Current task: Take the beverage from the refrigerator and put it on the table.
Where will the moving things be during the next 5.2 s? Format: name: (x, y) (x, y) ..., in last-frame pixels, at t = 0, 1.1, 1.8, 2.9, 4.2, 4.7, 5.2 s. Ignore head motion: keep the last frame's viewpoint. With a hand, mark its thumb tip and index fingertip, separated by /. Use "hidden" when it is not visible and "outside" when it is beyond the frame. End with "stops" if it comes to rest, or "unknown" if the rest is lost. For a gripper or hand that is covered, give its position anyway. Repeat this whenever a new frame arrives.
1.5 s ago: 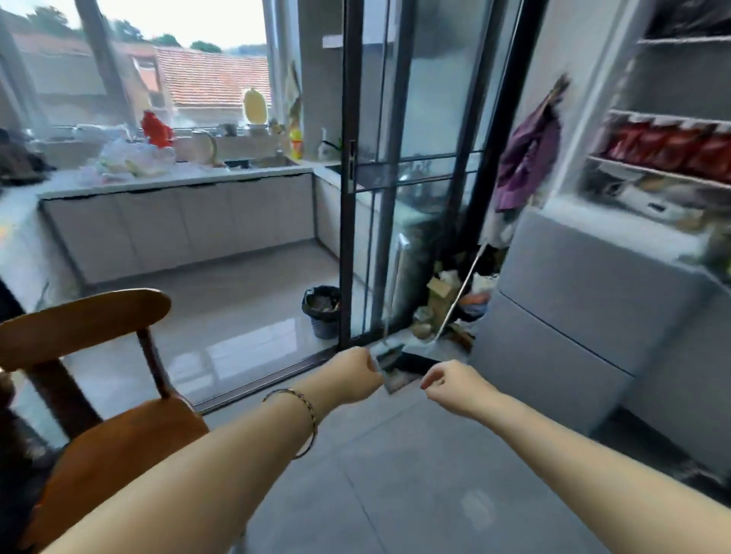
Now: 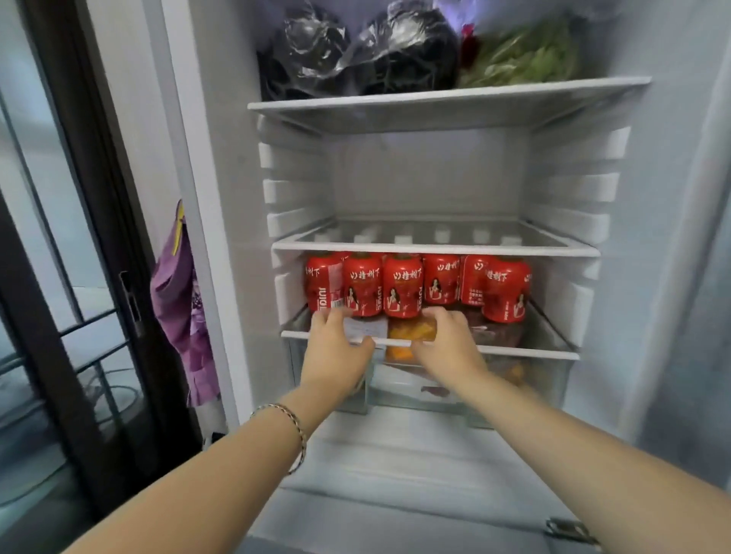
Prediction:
bunch of three red juice bottles: (365, 283) (370, 293) (357, 296) (338, 316) hidden hidden hidden
left hand: (368, 336)/(352, 310) (383, 308)/(378, 276) (364, 320)/(363, 279) (338, 332)/(339, 295) unknown
right hand: (411, 343)/(419, 312) (387, 304)/(412, 268) (347, 336)/(381, 266) (341, 340)/(368, 290) unknown

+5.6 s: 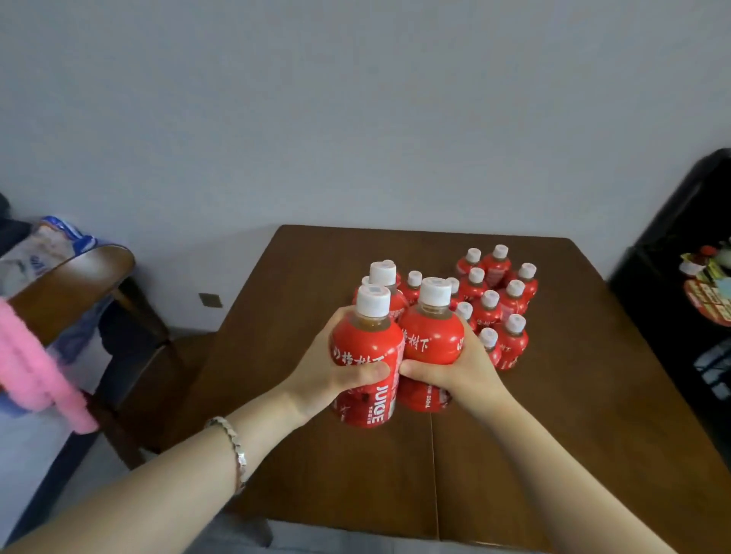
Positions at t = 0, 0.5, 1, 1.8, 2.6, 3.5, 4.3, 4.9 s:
bunch of three red juice bottles: (395, 354) (321, 276) (314, 272) (323, 272) (323, 272) hidden hidden hidden
left hand: (397, 373)/(382, 313) (315, 275)/(318, 266) (304, 284)/(313, 264) (318, 294)/(304, 288) (590, 457)/(574, 454) unknown
right hand: (400, 378)/(416, 309) (320, 291)/(340, 270) (309, 284)/(332, 269) (326, 300)/(344, 299) (617, 515)/(605, 503) unknown

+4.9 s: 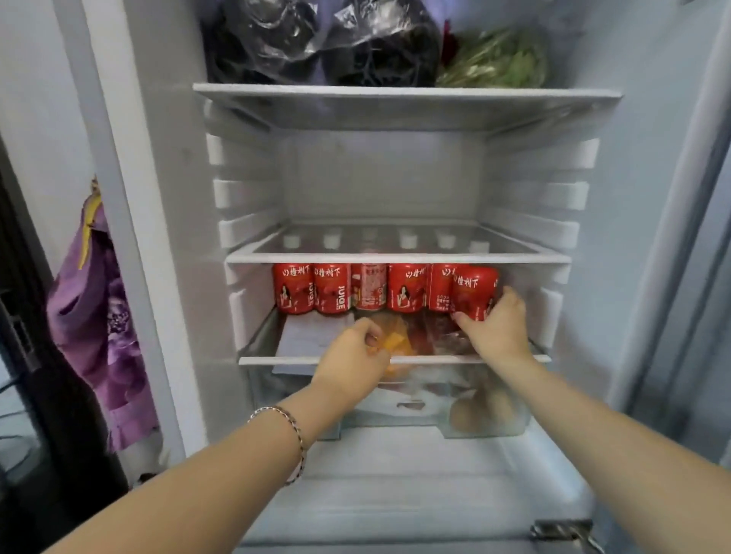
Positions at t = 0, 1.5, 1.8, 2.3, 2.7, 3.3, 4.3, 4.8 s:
bunch of three red juice bottles: (448, 288) (390, 296) (389, 296) (383, 296) (378, 298) (385, 308) (398, 323) (368, 377)
left hand: (384, 349)/(386, 334) (369, 311)/(320, 271) (369, 312)/(321, 273) (368, 312)/(320, 273) (368, 313)/(321, 273) (393, 348)/(343, 268) (399, 336)/(381, 297) (367, 394)/(329, 332)
right hand: (453, 315)/(489, 295) (389, 294)/(431, 293) (396, 309)/(428, 280) (385, 304)/(408, 276) (376, 311)/(393, 291) (382, 353)/(392, 294) (405, 351)/(413, 296) (388, 428)/(375, 322)

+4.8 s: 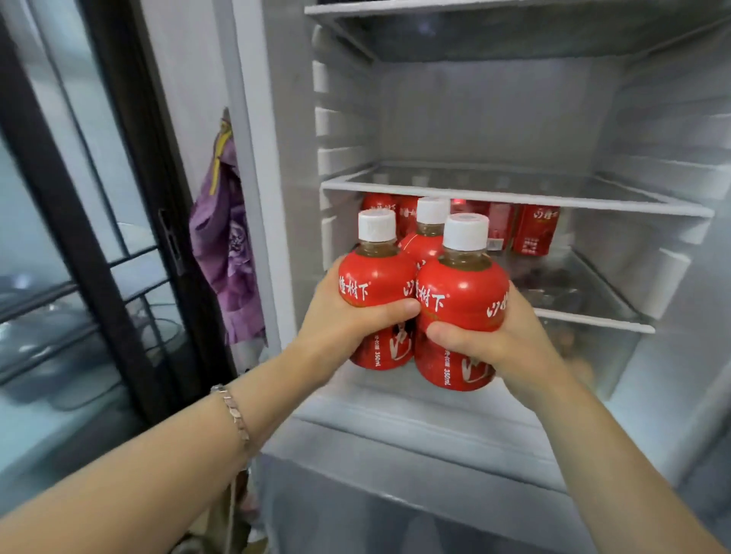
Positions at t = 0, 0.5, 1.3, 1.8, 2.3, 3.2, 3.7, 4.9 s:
bunch of three red juice bottles: (423, 303) outside hidden hidden hidden hidden hidden hidden
left hand: (419, 317)/(391, 262) outside unknown
right hand: (434, 348)/(438, 254) outside unknown

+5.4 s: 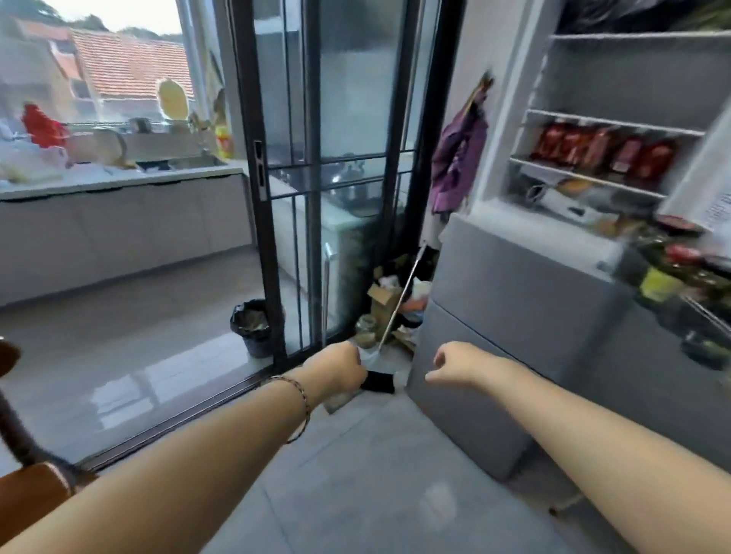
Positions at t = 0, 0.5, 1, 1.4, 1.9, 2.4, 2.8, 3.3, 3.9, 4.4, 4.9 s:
bunch of two red juice bottles and a cola can: (573, 146) (573, 146) (573, 146) (573, 146) (581, 144) (578, 146) (579, 147) (581, 146) (578, 147) (572, 147) (545, 143)
left hand: (362, 366)/(357, 369) (468, 244)/(460, 250) (529, 165)/(533, 166) (575, 154)/(569, 141) (592, 149)/(571, 131) (584, 148)/(565, 134) (579, 147)/(574, 136) (580, 152)/(579, 139) (573, 153)/(578, 142) (570, 149)/(575, 143) (541, 146)/(543, 136)
right hand: (427, 377)/(443, 379) (512, 255)/(521, 259) (570, 166)/(570, 171) (579, 165)/(586, 163) (584, 160)/(607, 152) (570, 160)/(592, 153) (573, 159)/(588, 150) (573, 154)/(587, 149) (575, 152)/(586, 145) (571, 149)/(586, 139) (543, 149)/(557, 135)

